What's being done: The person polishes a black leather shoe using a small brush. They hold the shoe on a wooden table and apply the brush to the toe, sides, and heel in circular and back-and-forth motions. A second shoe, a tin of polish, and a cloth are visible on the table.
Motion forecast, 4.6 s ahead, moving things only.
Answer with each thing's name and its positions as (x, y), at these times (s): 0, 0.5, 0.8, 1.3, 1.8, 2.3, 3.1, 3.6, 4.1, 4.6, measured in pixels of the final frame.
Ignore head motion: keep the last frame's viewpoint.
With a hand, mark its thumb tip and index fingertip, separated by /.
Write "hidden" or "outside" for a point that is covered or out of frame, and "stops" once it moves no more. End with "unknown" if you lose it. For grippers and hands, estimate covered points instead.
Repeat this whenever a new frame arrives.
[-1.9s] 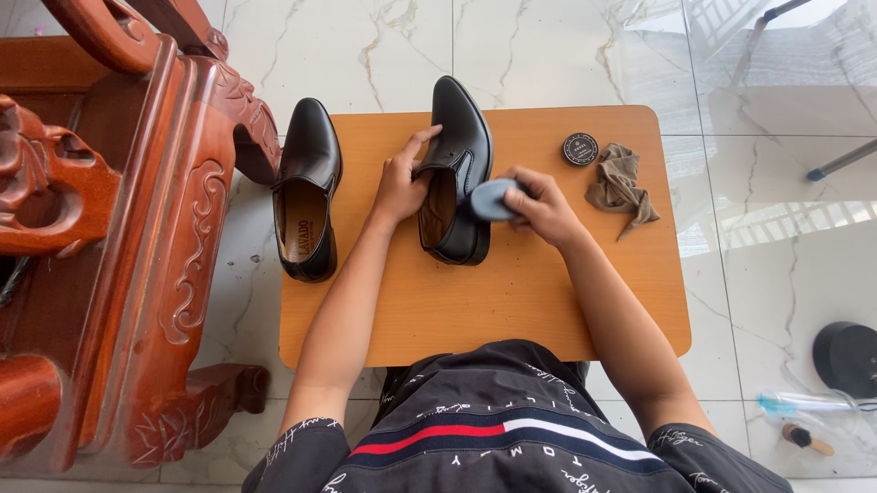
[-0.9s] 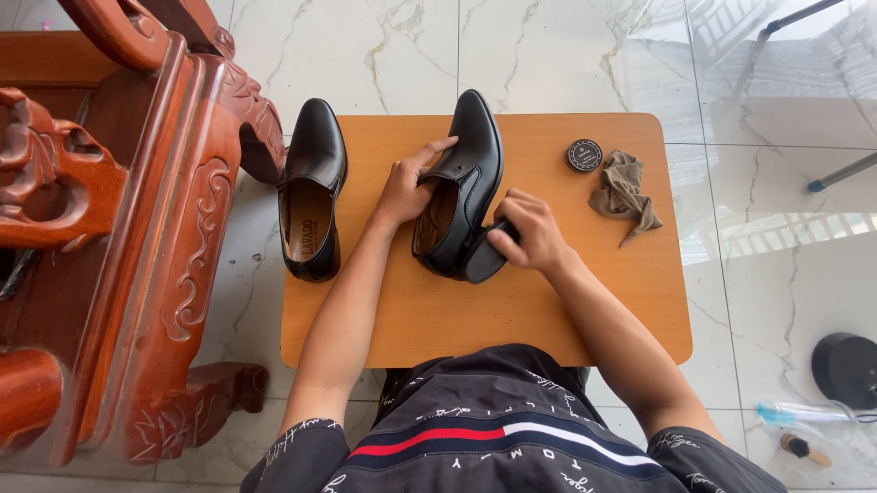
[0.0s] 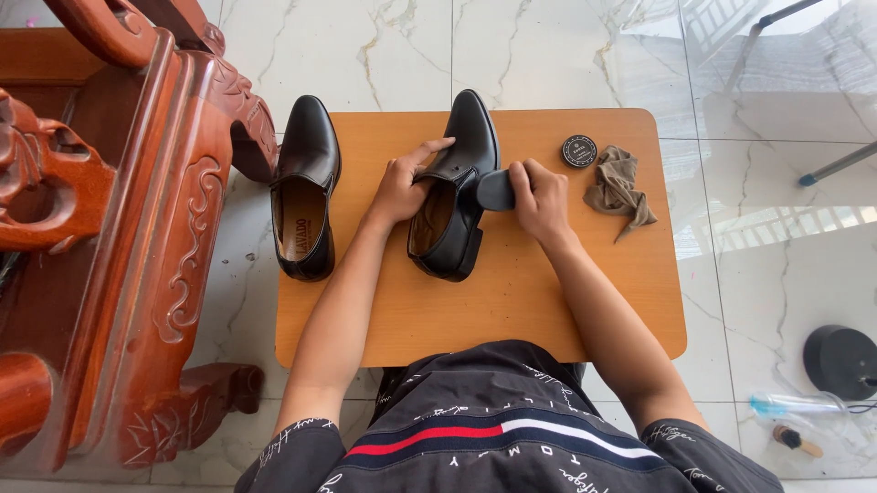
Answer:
black leather shoe: (455, 188) (455, 187) (457, 188) (454, 208) (472, 205) (454, 245) (459, 241) stops
left hand: (440, 179)/(463, 141) (438, 178)/(464, 141) (433, 181)/(456, 143) (434, 196)/(462, 161) (412, 157)/(436, 120) (469, 194)/(491, 146) (462, 186)/(477, 137) (464, 186)/(477, 137) (458, 182)/(471, 136) (466, 186)/(477, 136)
right hand: (515, 167)/(519, 193) (506, 172)/(511, 196) (527, 159)/(530, 183) (528, 162)/(535, 187) (533, 154)/(523, 188) (522, 171)/(499, 185) (507, 203)/(506, 194) (511, 182)/(507, 195) (503, 203)/(507, 198) (505, 197)/(517, 186)

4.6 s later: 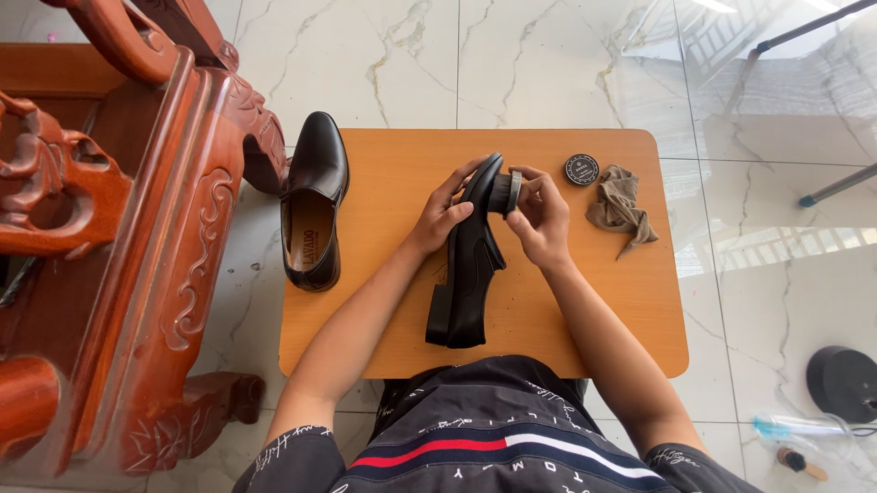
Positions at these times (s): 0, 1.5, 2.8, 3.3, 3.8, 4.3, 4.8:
black leather shoe: (466, 255) (466, 263) (444, 268) (447, 265) (443, 268) (449, 262) (450, 264)
small oval shoe brush: (507, 193) (519, 184) (491, 228) (505, 200) (484, 237) (502, 198) (495, 213)
left hand: (471, 203)/(483, 156) (473, 214)/(486, 171) (469, 199)/(488, 175) (470, 198)/(486, 177) (471, 197)/(487, 173) stops
right hand: (510, 214)/(521, 204) (526, 194)/(538, 164) (465, 263)/(493, 197) (478, 236)/(510, 171) (457, 275)/(478, 208) (476, 230)/(512, 169) (478, 244)/(498, 182)

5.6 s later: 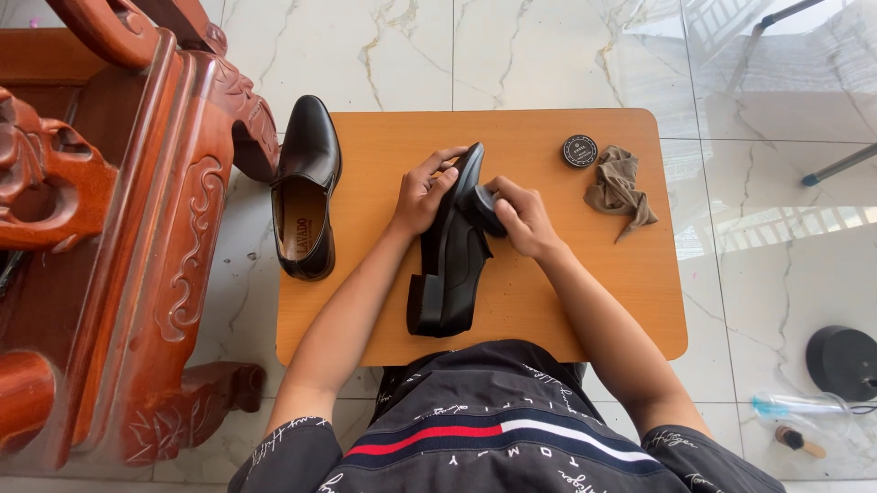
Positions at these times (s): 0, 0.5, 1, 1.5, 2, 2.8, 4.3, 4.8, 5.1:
small oval shoe brush: (485, 211) (494, 204) (497, 202) (496, 199) (481, 224) (491, 208) (499, 190) (479, 224) (484, 217)
right hand: (498, 197)/(482, 199) (510, 180)/(496, 213) (489, 200)/(492, 191) (504, 187)/(501, 190) (480, 219)/(488, 207) (494, 199)/(496, 196) (503, 182)/(507, 166) (470, 220)/(483, 201) (478, 209)/(485, 199)

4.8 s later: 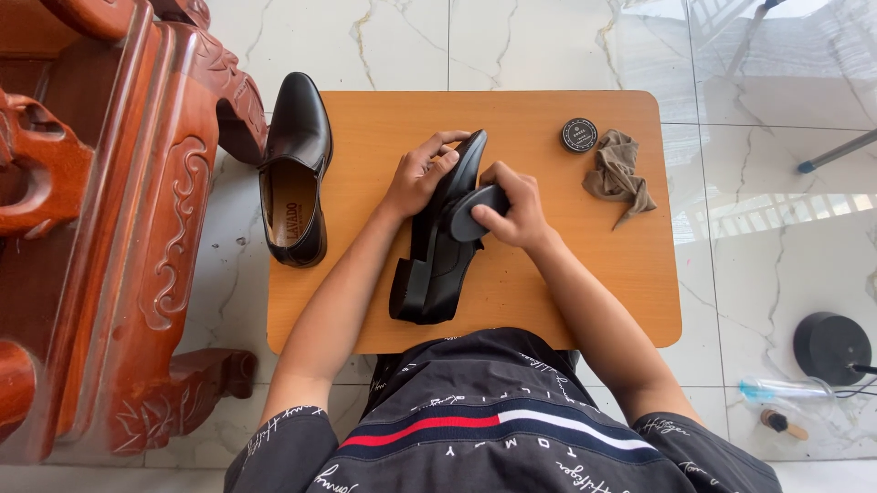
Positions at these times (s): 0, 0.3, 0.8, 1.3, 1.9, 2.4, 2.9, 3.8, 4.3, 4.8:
black leather shoe: (440, 231) (442, 231) (440, 232) (440, 232) (440, 232) (441, 231) (441, 231) (438, 235) (423, 231) (422, 226)
small oval shoe brush: (477, 214) (481, 206) (488, 196) (493, 190) (489, 195) (497, 182) (485, 206) (499, 147) (477, 181) (485, 156)
left hand: (454, 154)/(466, 136) (456, 152)/(468, 136) (456, 154)/(467, 138) (456, 155)/(467, 140) (457, 154)/(466, 139) (456, 155)/(466, 139) (456, 154)/(467, 139) (453, 158)/(475, 140) (433, 165)/(471, 131) (428, 163)/(462, 140)
right hand: (467, 209)/(480, 190) (476, 197)/(483, 187) (486, 191)/(489, 177) (494, 179)/(498, 177) (488, 186)/(494, 181) (503, 171)/(506, 174) (483, 196)/(491, 192) (522, 139)/(513, 171) (480, 184)/(491, 216) (505, 156)/(478, 151)

